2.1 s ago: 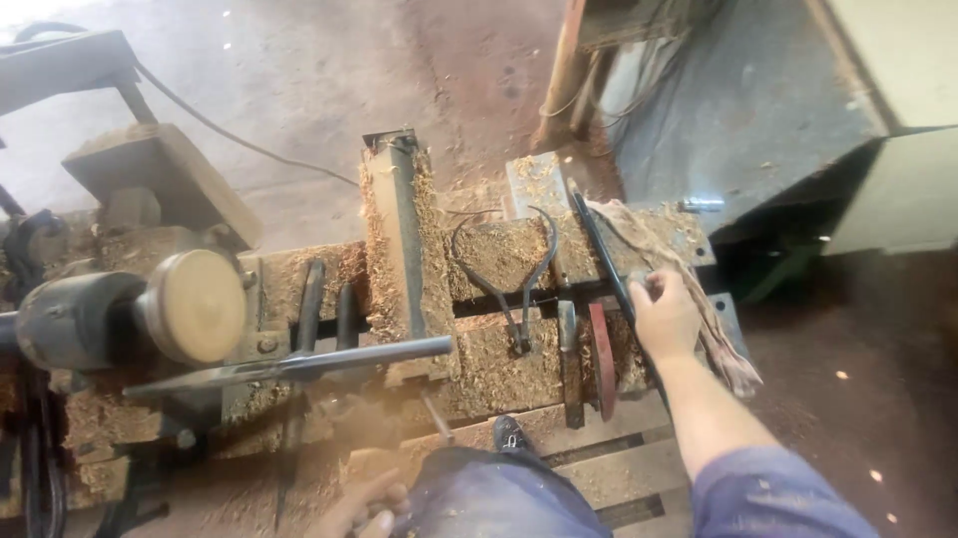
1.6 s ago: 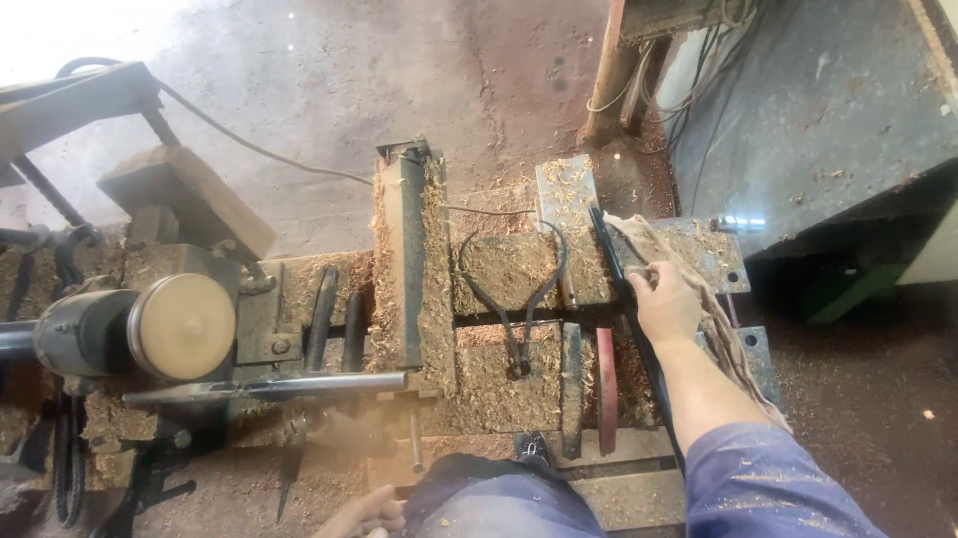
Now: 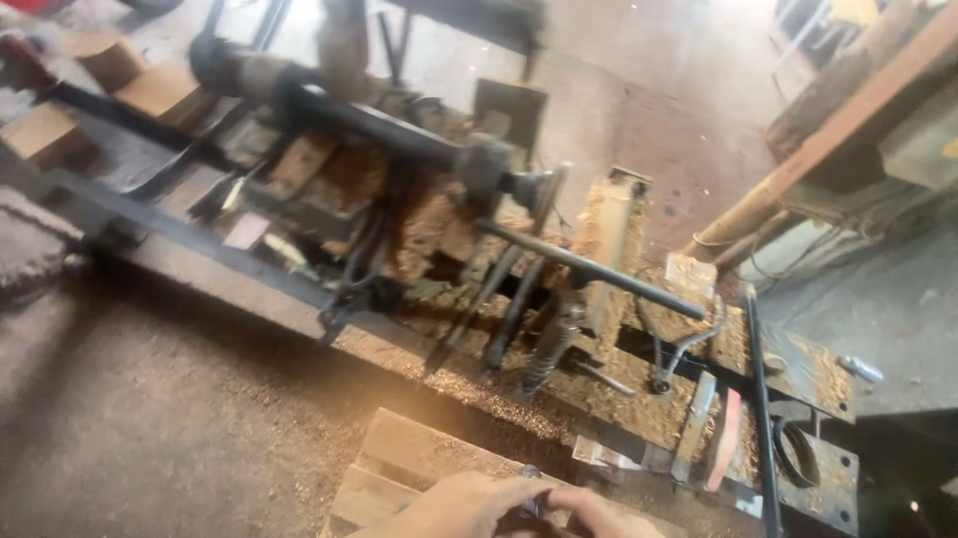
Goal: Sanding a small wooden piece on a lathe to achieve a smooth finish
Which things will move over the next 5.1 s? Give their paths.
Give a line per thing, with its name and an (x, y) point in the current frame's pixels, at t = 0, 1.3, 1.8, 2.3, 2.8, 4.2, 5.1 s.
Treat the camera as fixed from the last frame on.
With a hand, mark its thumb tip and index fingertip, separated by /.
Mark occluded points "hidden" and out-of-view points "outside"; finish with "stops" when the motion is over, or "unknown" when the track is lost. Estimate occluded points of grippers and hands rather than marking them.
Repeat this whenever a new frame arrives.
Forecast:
beige cloth rag: (531, 519) (538, 241) (546, 241) (541, 240) (538, 238) (558, 266) (559, 261)
left hand: (538, 530)/(567, 487) (504, 223)/(492, 226) (505, 218)/(492, 219) (516, 215)/(504, 219) (521, 217)/(510, 222) (559, 237)/(537, 251) (564, 226)/(536, 240)

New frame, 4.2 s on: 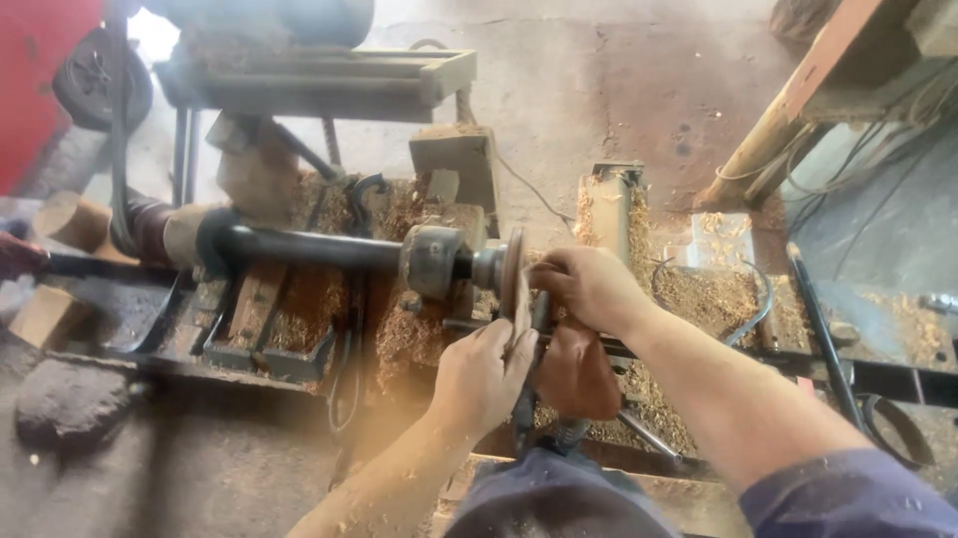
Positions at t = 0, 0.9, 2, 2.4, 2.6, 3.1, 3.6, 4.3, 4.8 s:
beige cloth rag: (551, 336) (553, 316) (554, 317) (554, 323) (552, 324) (548, 329) (546, 336) stops
left hand: (529, 341)/(512, 358) (531, 326)/(503, 357) (534, 333)/(507, 360) (533, 338)/(508, 363) (529, 341)/(505, 366) (528, 349)/(506, 374) (525, 360)/(503, 384) (532, 367)/(512, 394) (533, 351)/(511, 378)
right hand: (531, 279)/(536, 288) (529, 267)/(527, 278) (527, 276)/(535, 284) (529, 280)/(533, 284) (530, 281)/(528, 281) (535, 283)/(533, 293) (532, 290)/(535, 293) (532, 300)/(531, 291) (531, 282)/(534, 289)

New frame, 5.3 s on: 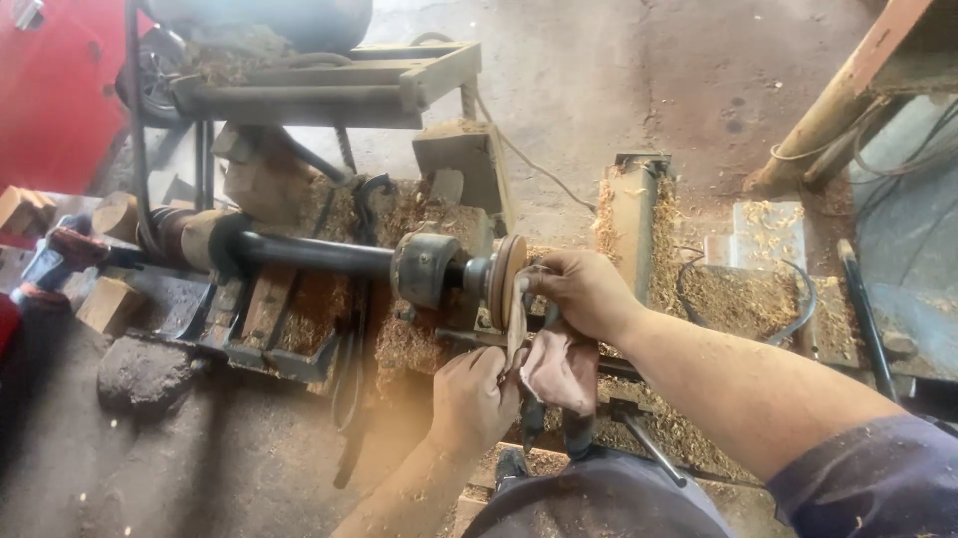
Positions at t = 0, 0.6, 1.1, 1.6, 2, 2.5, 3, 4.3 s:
beige cloth rag: (542, 344) (541, 346) (517, 349) (498, 358) (475, 353) (470, 354) (479, 354) (540, 347)
left hand: (509, 369)/(495, 387) (512, 375)/(499, 390) (495, 371)/(475, 390) (458, 362)/(444, 384) (442, 343)/(444, 368) (454, 351)/(451, 353) (461, 346)/(460, 332) (523, 365)/(498, 389)
right hand: (521, 282)/(525, 293) (516, 287)/(516, 289) (504, 314)/(517, 321) (509, 322)/(537, 332) (481, 328)/(521, 343) (468, 325)/(513, 346) (472, 320)/(513, 338) (510, 296)/(512, 299)

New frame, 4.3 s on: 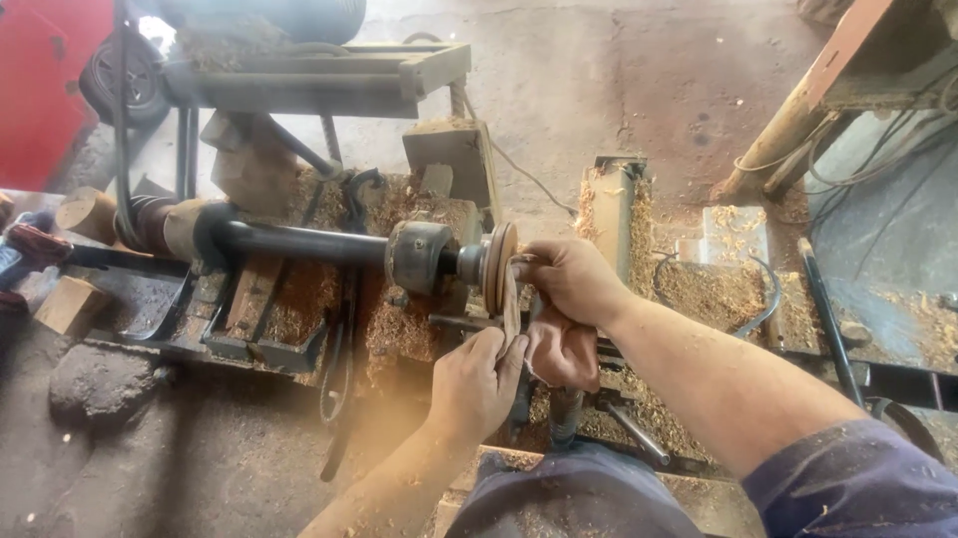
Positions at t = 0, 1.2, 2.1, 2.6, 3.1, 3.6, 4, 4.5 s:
beige cloth rag: (539, 326) (536, 332) (518, 336) (486, 495) outside outside outside outside
left hand: (524, 343)/(499, 367) (516, 364)/(506, 374) (501, 378)/(485, 379) (432, 476)/(449, 451) (576, 511)/(595, 494) outside outside (767, 518)/(760, 500)
right hand: (509, 278)/(511, 282) (515, 292)/(519, 294) (502, 300)/(518, 297) (532, 525)/(546, 497) outside outside outside outside

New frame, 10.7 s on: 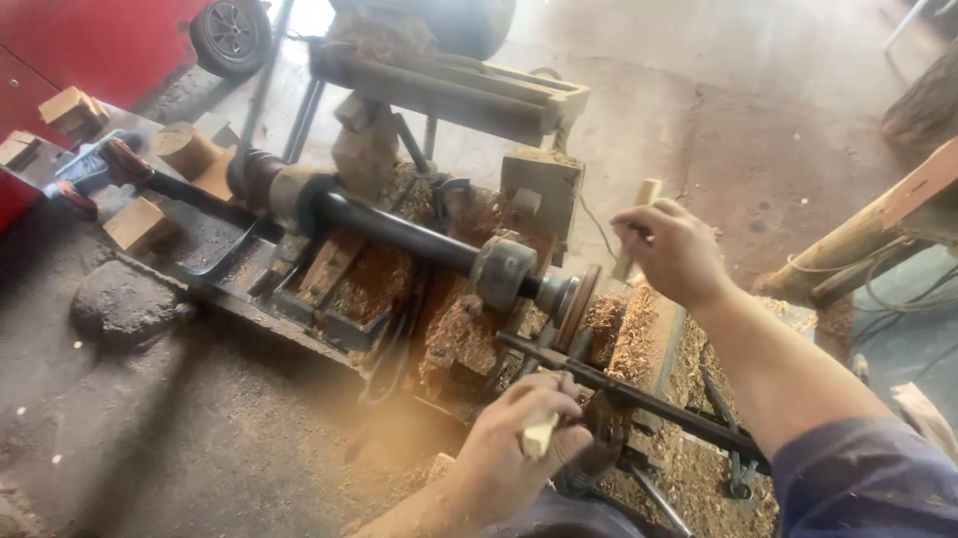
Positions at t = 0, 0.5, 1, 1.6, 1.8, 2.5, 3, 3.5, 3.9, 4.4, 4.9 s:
wire with two wooden handles: (584, 332) (583, 322) (580, 324) (567, 334) (567, 338) (567, 342) (575, 339) (569, 337) (567, 339) (571, 328) (565, 336)
left hand: (584, 441)/(580, 425) (590, 404)/(579, 406) (582, 407)/(572, 409) (571, 397)/(570, 397) (568, 395)/(569, 398) (566, 400)/(570, 393) (566, 416)/(570, 406) (565, 415)/(568, 402) (560, 411)/(564, 406) (550, 406)/(550, 406) (543, 406)/(544, 410)
right hand: (623, 234)/(618, 227) (601, 256)/(596, 252) (594, 259)/(589, 255) (606, 288)/(569, 272) (598, 292)/(570, 281) (601, 296)/(572, 291) (600, 273)/(588, 262) (607, 265)/(579, 254) (615, 272)/(576, 257) (595, 247)/(589, 239) (590, 264)/(578, 252)

